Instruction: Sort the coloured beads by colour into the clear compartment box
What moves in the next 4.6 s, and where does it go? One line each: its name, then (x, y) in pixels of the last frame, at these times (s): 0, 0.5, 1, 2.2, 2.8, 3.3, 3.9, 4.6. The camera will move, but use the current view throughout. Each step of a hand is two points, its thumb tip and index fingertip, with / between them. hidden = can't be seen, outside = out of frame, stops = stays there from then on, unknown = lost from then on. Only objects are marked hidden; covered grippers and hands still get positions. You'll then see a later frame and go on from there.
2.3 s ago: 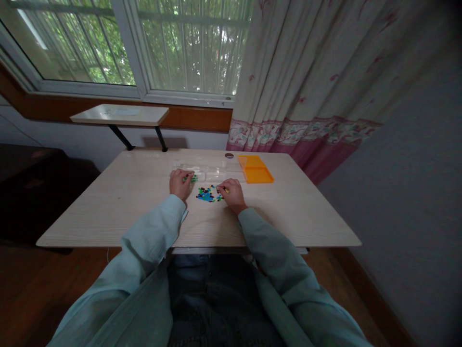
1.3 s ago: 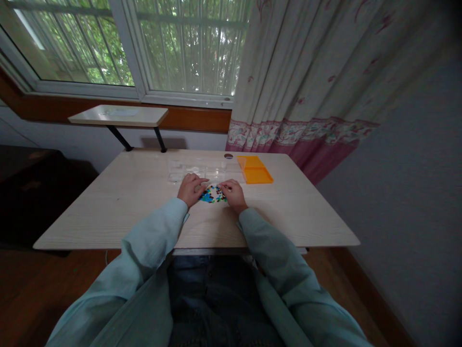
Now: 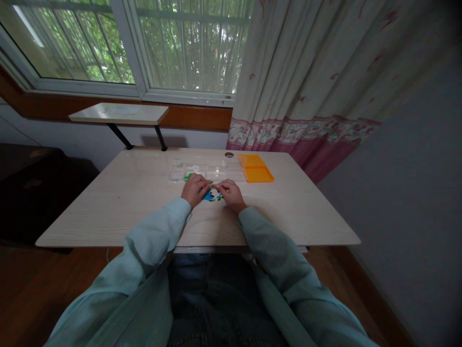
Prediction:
small green bead: (212, 183) (201, 177) (201, 177) hidden hidden hidden hidden hidden
left hand: (210, 185)/(213, 182) (201, 177)/(201, 177) (201, 177)/(201, 177) (193, 174)/(193, 173) (191, 174)/(191, 173) (190, 175)/(191, 172) (211, 187)/(214, 181) (210, 184)/(212, 181)

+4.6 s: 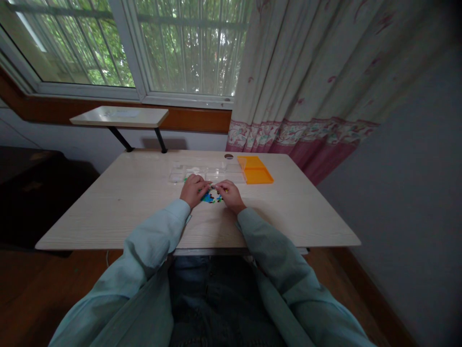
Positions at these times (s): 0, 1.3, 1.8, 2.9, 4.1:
left hand: (209, 186)/(212, 183) (192, 175)/(191, 175) stops
right hand: (216, 186)/(214, 188) (209, 199)/(211, 183) (199, 200)/(205, 187) (225, 201)/(221, 190) (221, 196)/(220, 195)

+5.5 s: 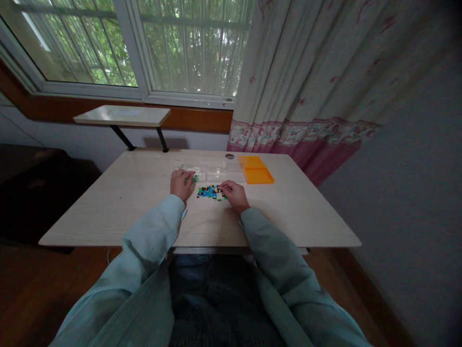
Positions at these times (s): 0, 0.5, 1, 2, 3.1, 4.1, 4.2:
left hand: (193, 175)/(195, 173) (213, 187)/(216, 186) (214, 188)/(213, 190) (187, 172)/(186, 176) stops
right hand: (221, 188)/(220, 188) (216, 191)/(215, 187) (215, 191)/(214, 187) (217, 199)/(218, 197) (219, 196)/(219, 195) stops

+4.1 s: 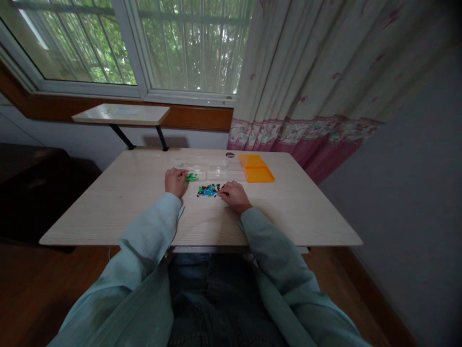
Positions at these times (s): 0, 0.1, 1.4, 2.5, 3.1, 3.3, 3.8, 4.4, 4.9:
small green bead: (219, 193) (219, 192) (218, 187) (195, 172) hidden hidden hidden hidden hidden
left hand: (186, 172)/(188, 172) (187, 172)/(188, 172) (217, 191)/(216, 188) (194, 173)/(195, 175) (195, 173)/(195, 176) (194, 173)/(195, 176) (190, 172)/(192, 174) (194, 174)/(197, 171) (213, 188)/(217, 186)

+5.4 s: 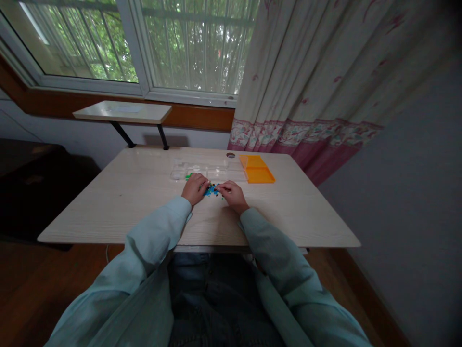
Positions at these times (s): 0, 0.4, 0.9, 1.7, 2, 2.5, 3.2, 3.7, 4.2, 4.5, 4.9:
small green bead: (209, 181) (200, 175) hidden hidden hidden hidden hidden hidden hidden hidden hidden
small green bead: hidden hidden hidden (224, 184) (224, 184) (220, 185) (212, 181) hidden hidden hidden hidden
left hand: (209, 182)/(209, 186) (199, 174)/(199, 179) (199, 175)/(199, 179) (190, 172)/(190, 173) (189, 172)/(190, 172) (217, 190)/(219, 184) (210, 183)/(213, 181) (191, 171)/(191, 172) stops
right hand: (217, 187)/(216, 188) (212, 196)/(211, 196) (211, 197)/(211, 197) (225, 183)/(224, 185) (225, 183)/(224, 185) (220, 185)/(219, 186) (222, 183)/(220, 185) (226, 187)/(227, 187) (227, 198)/(225, 196) (228, 196)/(226, 195) (226, 192)/(224, 192)

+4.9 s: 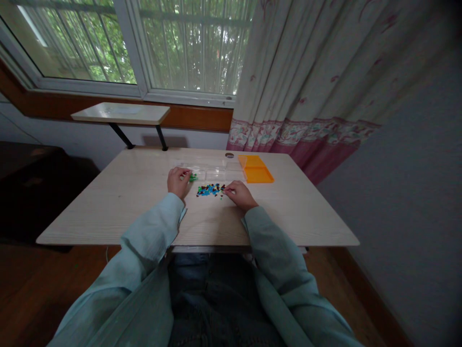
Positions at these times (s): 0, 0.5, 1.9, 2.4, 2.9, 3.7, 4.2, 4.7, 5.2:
left hand: (191, 172)/(191, 173) (191, 172)/(191, 173) (192, 174)/(195, 170) (218, 191)/(217, 185) (216, 190)/(217, 187) (189, 171)/(189, 175) (187, 171)/(186, 173) stops
right hand: (225, 192)/(223, 192) (225, 187)/(225, 188) (224, 185)/(224, 188) (217, 187)/(216, 189) (218, 186)/(216, 189) (222, 193)/(221, 191) (222, 190)/(222, 189) (221, 189)/(222, 190) (221, 186)/(223, 191)

